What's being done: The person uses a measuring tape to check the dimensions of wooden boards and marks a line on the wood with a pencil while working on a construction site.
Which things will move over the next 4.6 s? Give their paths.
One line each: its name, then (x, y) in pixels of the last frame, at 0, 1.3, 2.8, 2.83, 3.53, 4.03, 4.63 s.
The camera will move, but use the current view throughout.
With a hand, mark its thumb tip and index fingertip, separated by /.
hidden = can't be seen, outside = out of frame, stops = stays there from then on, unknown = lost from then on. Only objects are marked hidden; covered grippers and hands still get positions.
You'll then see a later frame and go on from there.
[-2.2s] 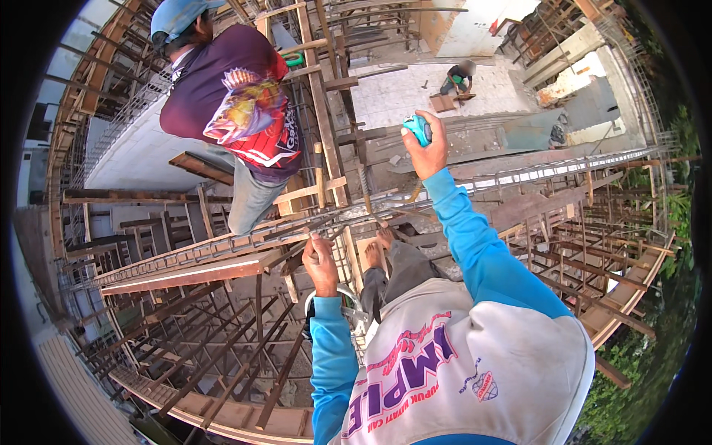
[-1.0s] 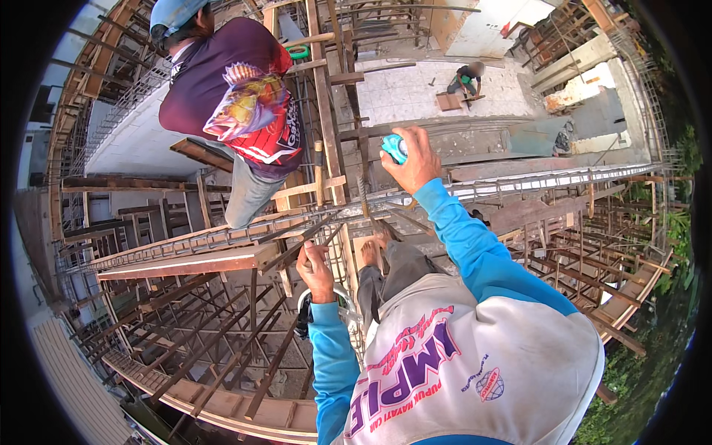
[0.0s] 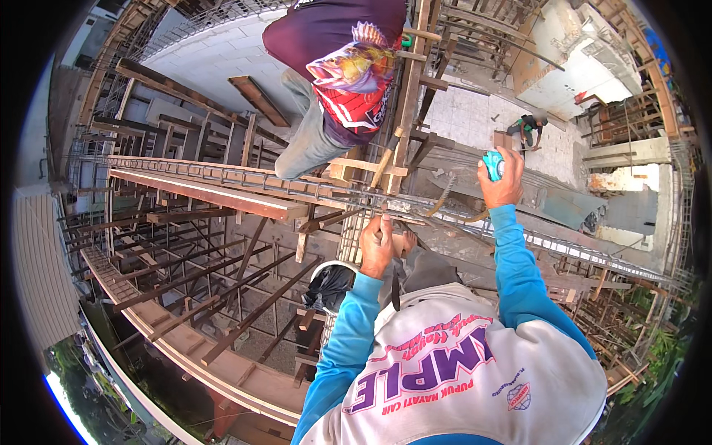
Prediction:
left hand: (387, 216)/(391, 229) (389, 217)/(393, 219) (387, 217)/(390, 220) (387, 217)/(390, 220) (395, 216)/(391, 223) (399, 210)/(392, 221) (400, 209)/(394, 220)

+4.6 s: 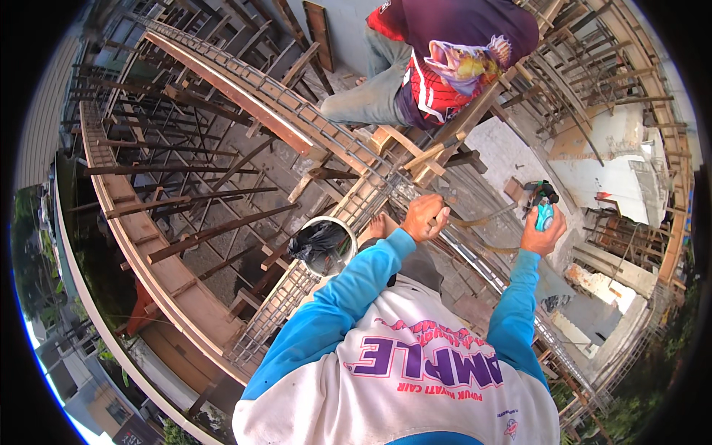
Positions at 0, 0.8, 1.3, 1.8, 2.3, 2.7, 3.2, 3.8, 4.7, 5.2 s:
turquoise tape measure: (544, 215) (539, 213) (540, 216) (539, 216) (536, 216) (538, 210) (547, 213) (549, 205) (547, 198) (542, 201)
left hand: (448, 208)/(438, 214) (439, 205)/(433, 212) (441, 207)/(436, 211) (444, 209)/(437, 213) (434, 208)/(429, 211) (437, 205)/(433, 208) (453, 210)/(443, 218) (459, 204)/(450, 214) (458, 197)/(450, 205) (455, 196)/(449, 206)
right hand: (538, 210)/(556, 205) (533, 208)/(554, 204) (533, 209)/(554, 205) (533, 212)/(554, 208) (528, 211)/(550, 209) (531, 205)/(552, 201) (541, 204)/(557, 202) (542, 198)/(557, 193) (538, 192)/(552, 187) (532, 193)/(548, 187)

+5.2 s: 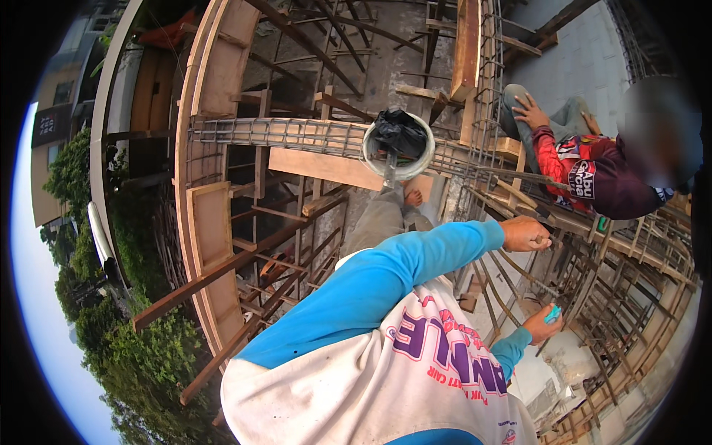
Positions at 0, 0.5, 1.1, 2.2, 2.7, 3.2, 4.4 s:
turquoise tape measure: (552, 315) (552, 316) (556, 324) (453, 203) (432, 215) (426, 187) (385, 179)
left hand: (551, 245)/(535, 243) (549, 245)/(535, 243) (532, 253)/(539, 244) (305, 187)/(308, 189) (292, 191)/(294, 192) (289, 221)/(292, 221) (278, 141)/(281, 142)
right hand: (556, 303)/(562, 313) (555, 303)/(563, 312) (562, 316)/(566, 327) (464, 202)/(473, 208) (440, 210)/(450, 215) (435, 190)/(447, 189) (408, 188)/(424, 193)

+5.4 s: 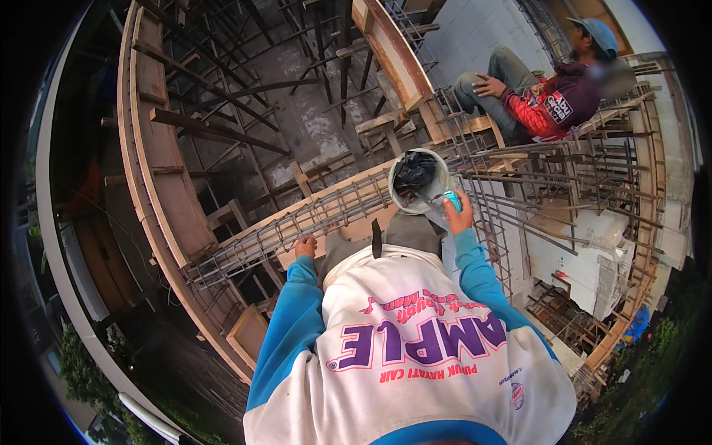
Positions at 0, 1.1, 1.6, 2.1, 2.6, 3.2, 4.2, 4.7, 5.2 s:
turquoise tape measure: (452, 200) (417, 191) (424, 187) stops
left hand: (312, 237)/(314, 237) (306, 277)/(306, 276) (305, 261)/(305, 262) (318, 261)/(318, 262) (320, 256)/(323, 256) (316, 249)/(318, 248) (320, 249)/(321, 249) (317, 244)/(318, 244) (316, 233)/(318, 233)
right hand: (447, 200)/(455, 192) (417, 190)/(425, 186) (422, 189)/(426, 184) (509, 181)/(512, 177) (533, 146)/(536, 142) (494, 192)/(497, 187) (464, 191)/(465, 185) stops

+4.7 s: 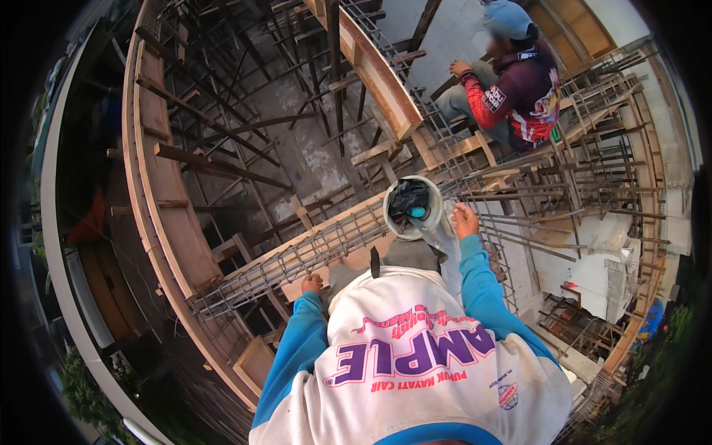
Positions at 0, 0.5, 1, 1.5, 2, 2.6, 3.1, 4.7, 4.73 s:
long plywood formwork panel: hidden hidden hidden (550, 2) (550, 2) outside (359, 73) (356, 157) (355, 159)
left hand: (319, 274)/(320, 274) (317, 264)/(319, 264) (318, 265)/(319, 266) (317, 261)/(317, 261) (292, 78)/(269, 58) outside (236, 141)/(236, 139) (274, 197)/(287, 197) (269, 202)/(278, 207)
right hand: (457, 210)/(457, 204) (455, 213)/(456, 207) (446, 211)/(447, 205) (454, 191)/(454, 185) (527, 78)/(525, 69) (482, 108)/(480, 99) (458, 98)/(464, 83) (322, 186)/(309, 174) (319, 191)/(305, 179)

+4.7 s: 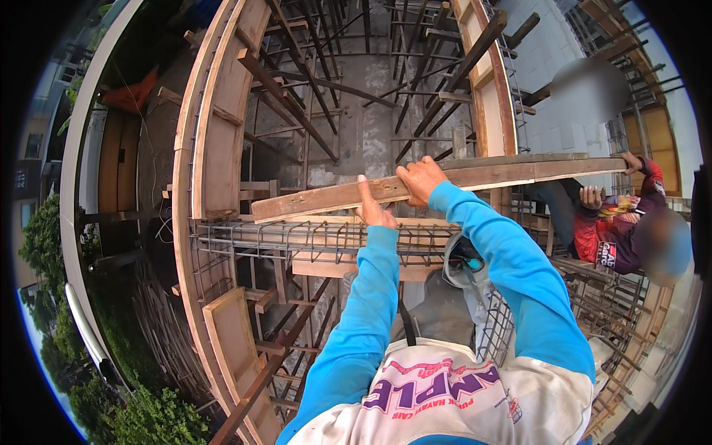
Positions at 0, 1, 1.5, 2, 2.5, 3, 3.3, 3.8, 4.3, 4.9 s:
long plywood formwork panel: (445, 179) (336, 205) (313, 166) (329, 187) (358, 128) (368, 112) (372, 120) stops
left hand: (360, 181)/(357, 188) (195, 251)/(194, 230) (194, 202)/(195, 183) (199, 226)/(187, 210) (290, 195)/(291, 194) (304, 278)/(295, 282) (316, 272)/(305, 275) (328, 251)/(319, 247) (330, 258)/(318, 247) (289, 206)/(291, 205)
right hand: (412, 198)/(406, 177) (372, 209)/(361, 164) (353, 175)/(350, 133) (353, 208)/(348, 165) (330, 106)/(336, 72) (383, 127)/(384, 101) (430, 213)/(436, 193) (431, 262)/(438, 246) (427, 259)/(433, 246) (407, 281)/(411, 275)

